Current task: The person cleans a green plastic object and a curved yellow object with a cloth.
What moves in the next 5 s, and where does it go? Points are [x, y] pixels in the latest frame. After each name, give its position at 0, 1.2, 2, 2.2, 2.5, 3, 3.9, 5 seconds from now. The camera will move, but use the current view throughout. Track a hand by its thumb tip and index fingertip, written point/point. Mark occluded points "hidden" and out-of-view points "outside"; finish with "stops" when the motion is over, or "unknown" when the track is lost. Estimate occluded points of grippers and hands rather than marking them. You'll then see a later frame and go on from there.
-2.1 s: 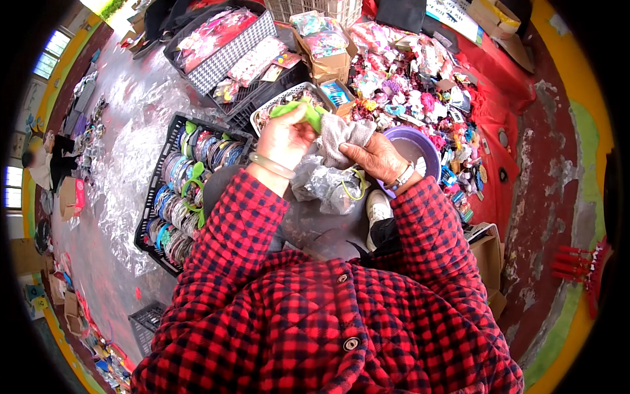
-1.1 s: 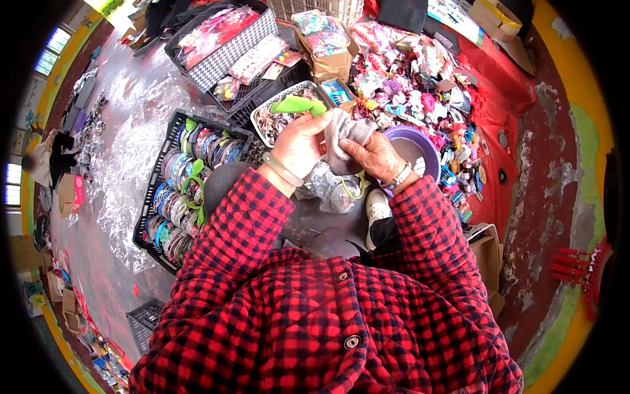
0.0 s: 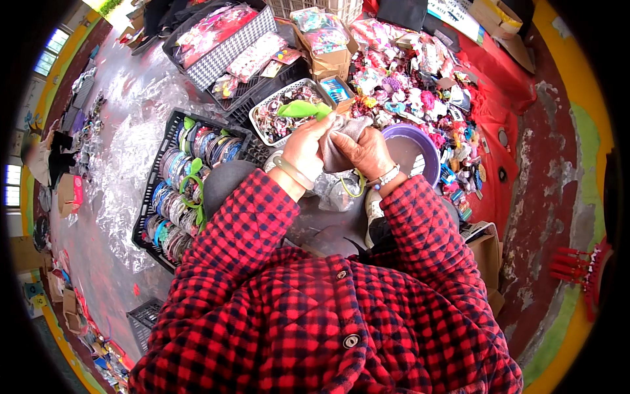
green headband with ears: [309, 110] [300, 107] [331, 127] [327, 124] [323, 114] [312, 105] [295, 120] [295, 125]
grey cloth: [343, 138] [407, 106] [356, 116] [374, 110] [386, 109] [399, 112] [356, 119] [360, 131]
left hand: [329, 116]/[338, 114] [278, 97]/[294, 94] [343, 137]/[355, 134] [319, 113]/[339, 111] [318, 121]/[331, 97] [322, 122]/[331, 97] [338, 123]/[333, 121] [341, 132]/[343, 124]
right hand: [336, 137]/[334, 136] [439, 99]/[420, 86] [351, 111]/[345, 119] [403, 97]/[383, 87] [401, 113]/[392, 89] [417, 110]/[406, 85] [358, 121]/[347, 120] [349, 129]/[346, 119]

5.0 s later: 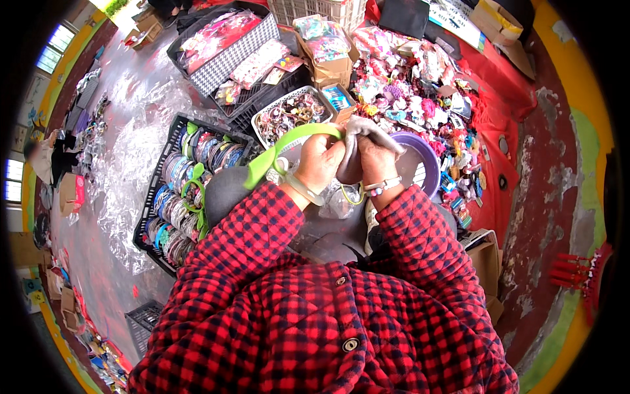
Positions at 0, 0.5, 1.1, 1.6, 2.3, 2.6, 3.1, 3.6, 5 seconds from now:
green headband with ears: [297, 133] [310, 123] [321, 127] [345, 135] [322, 127] [309, 137] [304, 130] [289, 114] [260, 96]
grey cloth: [360, 140] [373, 134] [375, 125] [364, 133] [347, 147] [340, 143] [339, 160] [365, 135] [346, 159]
left hand: [342, 141]/[344, 133] [331, 128]/[340, 125] [319, 121]/[331, 120] [354, 155]/[353, 153] [322, 126]/[331, 124] [316, 123]/[333, 124] [305, 116]/[313, 119] [275, 98]/[291, 101] [238, 87]/[250, 85]
right hand: [350, 138]/[348, 128] [381, 120]/[371, 118] [387, 121]/[374, 103] [354, 128]/[342, 120] [340, 136]/[330, 135] [332, 141]/[324, 135] [330, 151]/[321, 145] [369, 141]/[357, 134] [347, 169]/[338, 164]

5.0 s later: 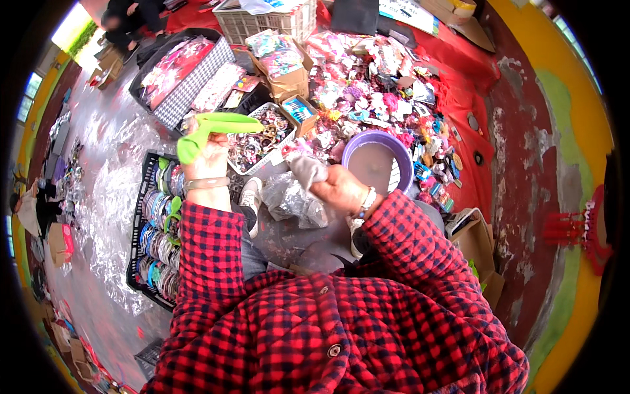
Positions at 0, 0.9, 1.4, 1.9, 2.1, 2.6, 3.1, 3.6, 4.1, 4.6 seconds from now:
green headband with ears: [217, 124] [255, 109] [296, 115] [323, 125] [318, 130] [316, 124] [314, 122] [315, 126] [317, 118] [318, 120]
grey cloth: [309, 170] [340, 140] [331, 144] [327, 145] [340, 139] [331, 138] [332, 149] [331, 148] [333, 142] [333, 140]
left hand: [195, 120]/[206, 116] [288, 145]/[285, 125] [304, 159]/[303, 136] [313, 171]/[324, 150] [322, 171]/[332, 150] [313, 164]/[320, 145] [320, 176]/[325, 165] [324, 180]/[325, 178] [317, 174]/[316, 180] [311, 167]/[317, 170]
right hand: [312, 180]/[303, 177] [363, 122]/[337, 111] [347, 131]/[326, 125] [317, 148]/[315, 139] [332, 133]/[323, 132] [315, 152]/[313, 137] [338, 126]/[329, 121] [335, 127]/[327, 124] [324, 145]/[323, 129] [317, 154]/[313, 140]

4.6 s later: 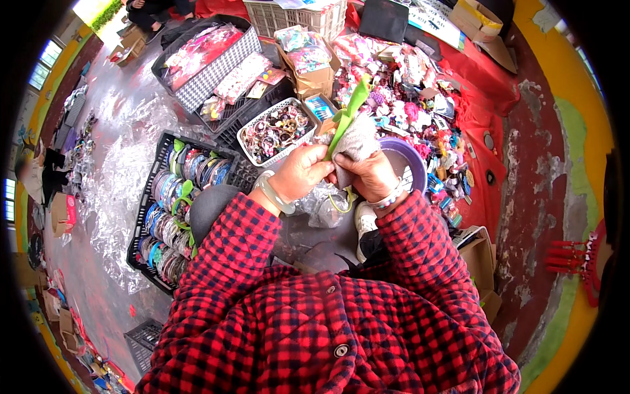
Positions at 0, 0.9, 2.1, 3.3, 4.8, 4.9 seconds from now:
green headband with ears: [345, 120] [340, 117] [328, 130] [313, 135] [333, 155] [334, 161]
grey cloth: [358, 142] [349, 155] [388, 122] [361, 148] [373, 153] [392, 145]
left hand: [333, 166]/[338, 169] [335, 177]/[340, 178] [321, 160]/[330, 152] [337, 174]/[336, 174] [337, 194]/[337, 193] [334, 192]/[335, 192]
right hand: [341, 154]/[338, 139] [359, 134]/[352, 125] [405, 118]/[388, 108] [349, 148]/[350, 133] [387, 123]/[382, 120] [407, 115]/[399, 113]

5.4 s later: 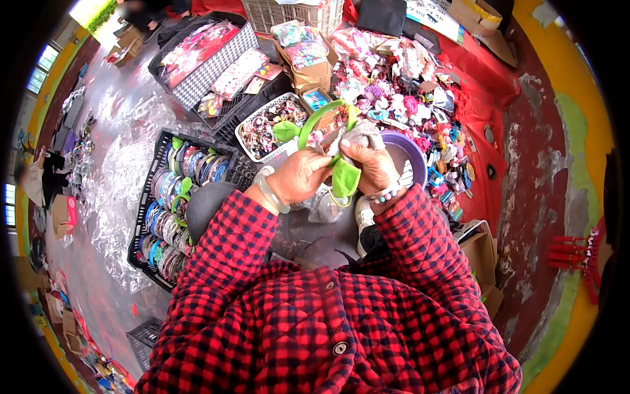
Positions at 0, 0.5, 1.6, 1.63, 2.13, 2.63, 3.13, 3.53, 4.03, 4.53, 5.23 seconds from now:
green headband with ears: [323, 138] [331, 149] [325, 133] [323, 133] [340, 137] [310, 130] [316, 127] [331, 136] [316, 129] [285, 125] [290, 121]
grey cloth: [358, 139] [378, 137] [362, 135] [361, 133] [370, 144] [380, 124] [348, 138] [364, 134] [354, 125] [322, 148] [337, 147]
left hand: [332, 171]/[334, 169] [335, 180]/[337, 178] [334, 166]/[338, 163] [332, 165]/[335, 161] [334, 162]/[341, 158] [312, 132]/[328, 130] [329, 153]/[340, 147] [340, 164]/[343, 167] [313, 127]/[331, 120] [289, 120]/[303, 116] [303, 126]/[301, 115]
right hand: [345, 144]/[342, 129] [383, 119]/[381, 108] [360, 128]/[349, 121] [355, 131]/[346, 123] [382, 115]/[374, 112] [369, 125]/[368, 114] [336, 134]/[336, 125] [365, 119]/[361, 111] [342, 134]/[337, 124] [315, 162]/[306, 155] [347, 144]/[337, 130]

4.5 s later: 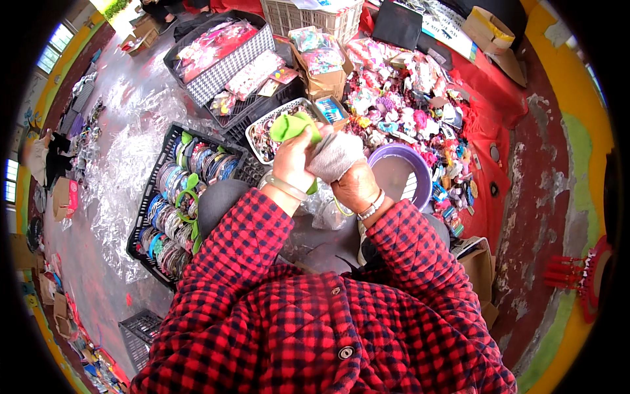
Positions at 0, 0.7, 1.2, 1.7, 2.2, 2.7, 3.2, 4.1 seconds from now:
green headband with ears: [300, 130] [307, 127] [316, 124] [312, 134] [310, 135] [308, 132] [311, 123] [284, 119]
grey cloth: [336, 156] [350, 156] [340, 153] [334, 159] [333, 163] [326, 174] [329, 170] [395, 127]
left hand: [305, 125]/[319, 122] [318, 133]/[317, 122] [331, 134]/[336, 128] [328, 137]/[330, 130] [328, 135]/[328, 128] [311, 127]/[308, 125] [322, 131]/[336, 132] [265, 109]/[277, 107]
right hand: [328, 169]/[319, 161] [360, 153]/[351, 140] [345, 153]/[363, 131] [341, 157]/[345, 139] [333, 156]/[340, 151] [331, 167]/[332, 166] [336, 162]/[332, 144] [424, 123]/[403, 109]

